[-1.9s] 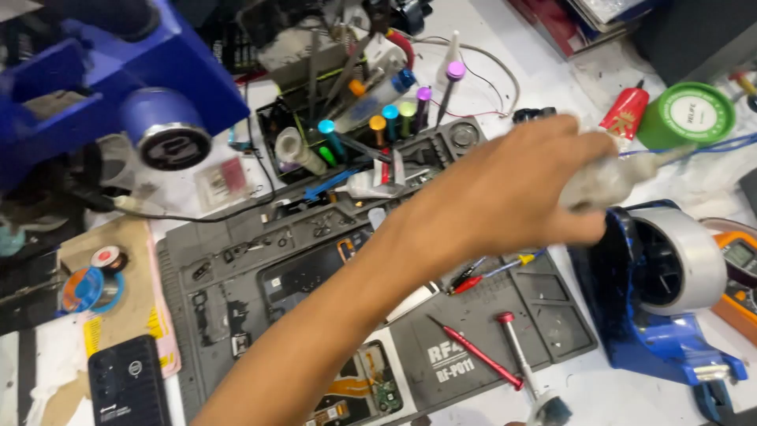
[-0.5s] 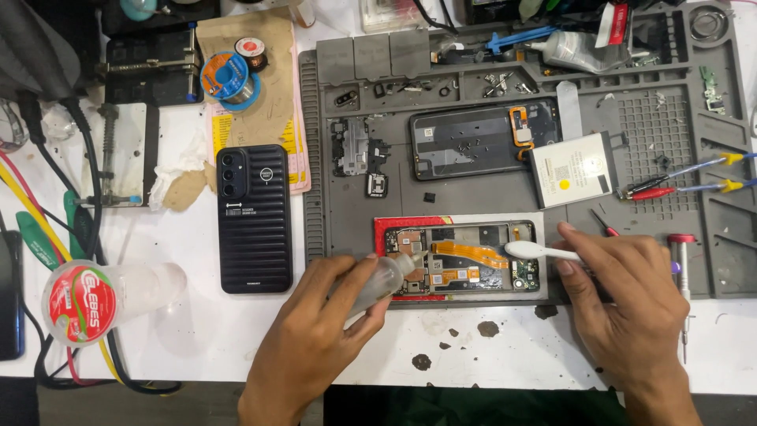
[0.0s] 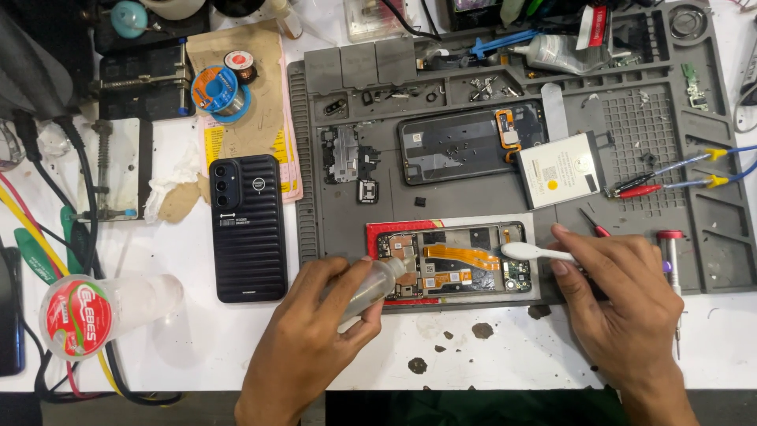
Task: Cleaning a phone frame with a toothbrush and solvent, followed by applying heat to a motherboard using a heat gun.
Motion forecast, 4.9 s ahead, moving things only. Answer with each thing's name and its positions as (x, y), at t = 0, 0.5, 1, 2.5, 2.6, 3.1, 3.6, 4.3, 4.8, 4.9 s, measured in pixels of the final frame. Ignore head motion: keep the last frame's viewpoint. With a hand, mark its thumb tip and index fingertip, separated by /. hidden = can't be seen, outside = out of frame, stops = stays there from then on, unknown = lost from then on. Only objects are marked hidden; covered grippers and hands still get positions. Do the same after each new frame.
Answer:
small translucent solvent squeeze bottle: (370, 290) (369, 286) (369, 282) (163, 261) (166, 249) (173, 253) stops
white and purple toothbrush: (588, 259) (589, 258) (591, 259) (573, 260) (570, 259) (535, 227) (537, 199) (512, 206) (547, 175) (512, 202)
left hand: (374, 297)/(372, 267) (373, 295)/(371, 263) (373, 290)/(372, 260) (192, 264)/(131, 245) (194, 259)/(133, 241) (276, 300)/(163, 308) (467, 327)/(425, 275) (469, 313)/(428, 267) stops
right hand: (557, 261)/(560, 234) (559, 260)/(563, 233) (558, 261)/(564, 234) (543, 259)/(540, 239) (537, 259)/(534, 238) (509, 235)/(481, 231) (511, 219)/(458, 213) (500, 222)/(453, 219) (495, 221)/(458, 206) (487, 226)/(456, 207)

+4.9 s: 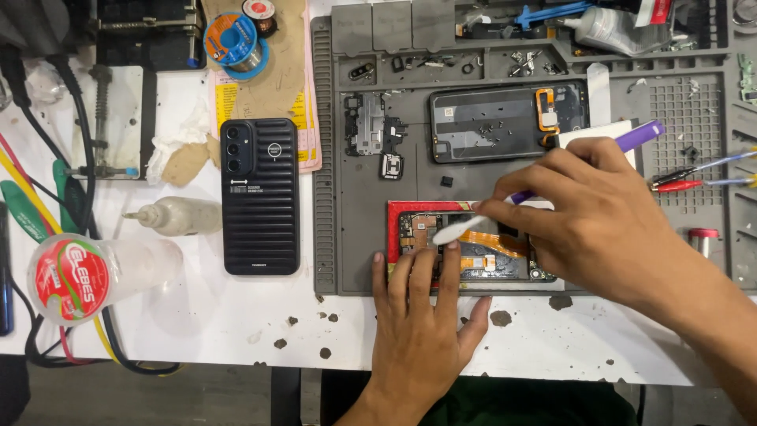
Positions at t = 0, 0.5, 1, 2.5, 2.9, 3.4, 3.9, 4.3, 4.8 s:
white and purple toothbrush: (549, 183) (585, 147) (542, 170) (555, 171) (545, 177) (545, 179) (555, 166) (556, 167) (574, 164)
left hand: (489, 297)/(453, 244) (490, 301)/(452, 247) (487, 301)/(450, 248) (485, 310)/(453, 258) (480, 311)/(452, 260) (480, 311)/(451, 261) (482, 309)/(452, 259) (485, 306)/(456, 255) (485, 305)/(456, 252)
right hand: (517, 208)/(488, 186) (529, 208)/(489, 184) (510, 221)/(475, 196) (544, 197)/(490, 187) (543, 200)/(484, 192) (556, 190)/(492, 185) (542, 188)/(497, 180) (552, 194)/(491, 187) (549, 190)/(489, 195)

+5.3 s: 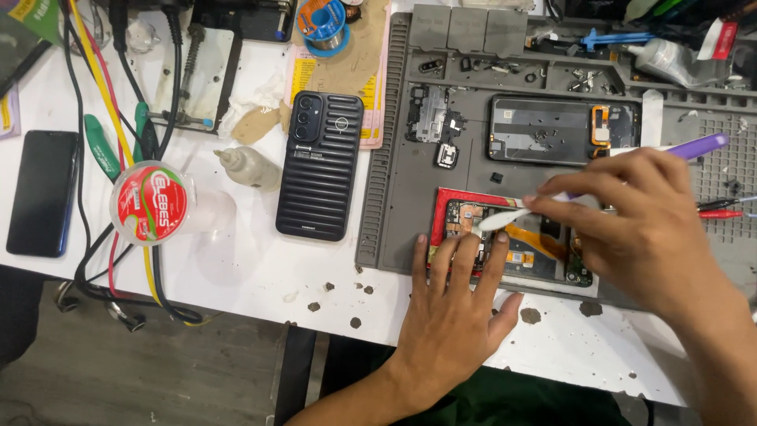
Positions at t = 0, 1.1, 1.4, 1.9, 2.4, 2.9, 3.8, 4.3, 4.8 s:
white and purple toothbrush: (603, 183) (596, 184) (590, 187) (581, 196) (590, 194) (598, 175) (643, 168) (642, 165) (599, 184)
right hand: (589, 200)/(533, 190) (598, 201)/(539, 188) (595, 198)/(537, 189) (588, 208)/(528, 198) (588, 211)/(537, 197) (592, 205)/(545, 182) (601, 196)/(543, 185) (585, 196)/(539, 190) (582, 205)/(537, 196)

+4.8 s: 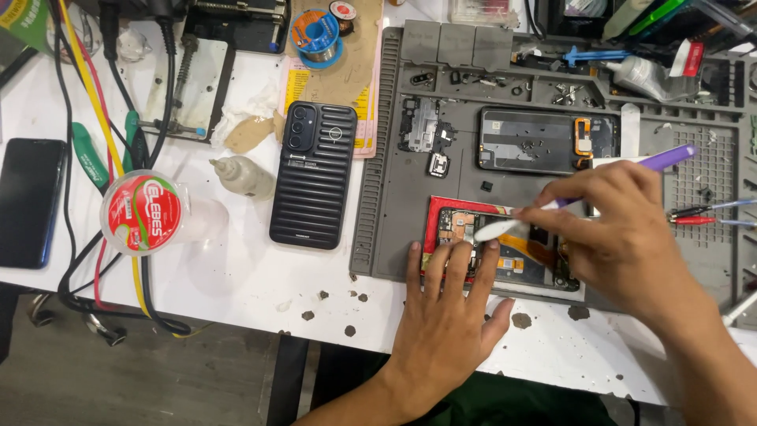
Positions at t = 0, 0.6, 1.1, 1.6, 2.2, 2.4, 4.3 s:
white and purple toothbrush: (584, 193) (627, 181) (591, 191) (598, 194) (581, 195) (600, 186) hidden
left hand: (511, 303)/(494, 247) (512, 302)/(495, 247) (512, 301)/(496, 247) (513, 301)/(496, 247) (512, 302)/(496, 245) (511, 300)/(495, 246) (271, 181)/(219, 167)
right hand: (569, 212)/(527, 204) (572, 205)/(534, 192) (543, 215)/(521, 204) (568, 201)/(534, 195) (548, 213)/(519, 209) (558, 198)/(528, 193) unknown

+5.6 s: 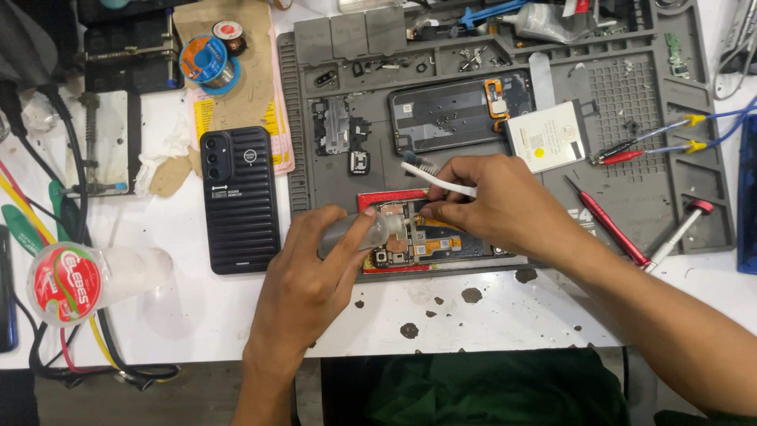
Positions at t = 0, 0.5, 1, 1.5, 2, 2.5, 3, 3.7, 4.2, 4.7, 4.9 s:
small translucent solvent squeeze bottle: (358, 233) (356, 235) (359, 233) (184, 241) (167, 232) stops
white and purple toothbrush: (475, 193) (474, 193) (476, 194) (527, 161) (472, 204) (478, 201) (477, 203) (525, 201) (528, 180) (537, 169) (517, 179)
left hand: (360, 248)/(367, 215) (357, 246)/(372, 216) (360, 246)/(375, 216) (206, 247)/(154, 245) (199, 239)/(133, 235) (386, 288)/(372, 256) (436, 278)/(416, 232) (434, 278)/(415, 230) (433, 275)/(414, 229) (433, 277)/(416, 229) (414, 275)/(395, 239)
right hand: (426, 213)/(434, 210) (424, 213)/(434, 210) (424, 213)/(435, 211) (476, 181)/(472, 185) (417, 223)/(441, 219) (423, 222)/(443, 215) (425, 220)/(439, 213) (486, 207)/(461, 198) (504, 196)/(460, 190) (505, 194)/(465, 183) (515, 191)/(457, 173)

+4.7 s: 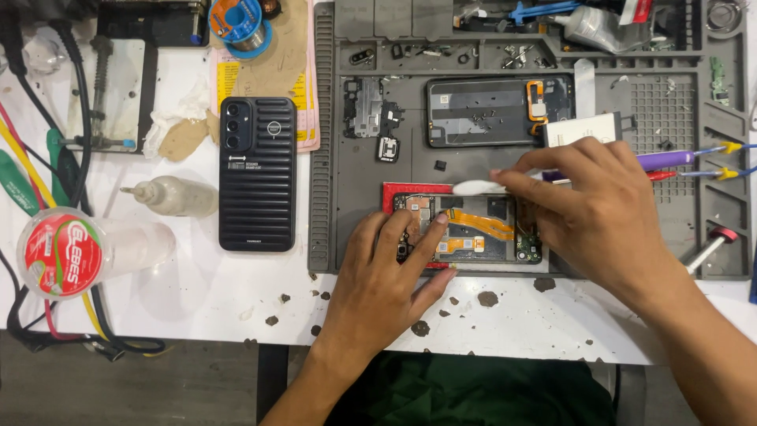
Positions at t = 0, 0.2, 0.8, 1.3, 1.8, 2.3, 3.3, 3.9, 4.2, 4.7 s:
white and purple toothbrush: (574, 173) (555, 180) (499, 180) (539, 152) (502, 170) (531, 160) (534, 181) (547, 171) (564, 151) (534, 166)
left hand: (452, 271)/(443, 220) (435, 267)/(421, 228) (343, 244)/(353, 225) (355, 243)/(365, 231) (371, 251)/(383, 224) (375, 255)/(392, 238) (384, 261)/(391, 255) (428, 275)/(412, 232) (422, 272)/(412, 232) (421, 272)/(412, 232)
right hand: (534, 195)/(497, 179) (548, 193)/(495, 167) (486, 178)/(440, 176) (487, 173)/(445, 171) (485, 172)/(448, 165) (497, 180)/(448, 170) (521, 207)/(479, 196) (521, 197)/(477, 194) (516, 179)/(479, 172) (505, 179)/(474, 174)

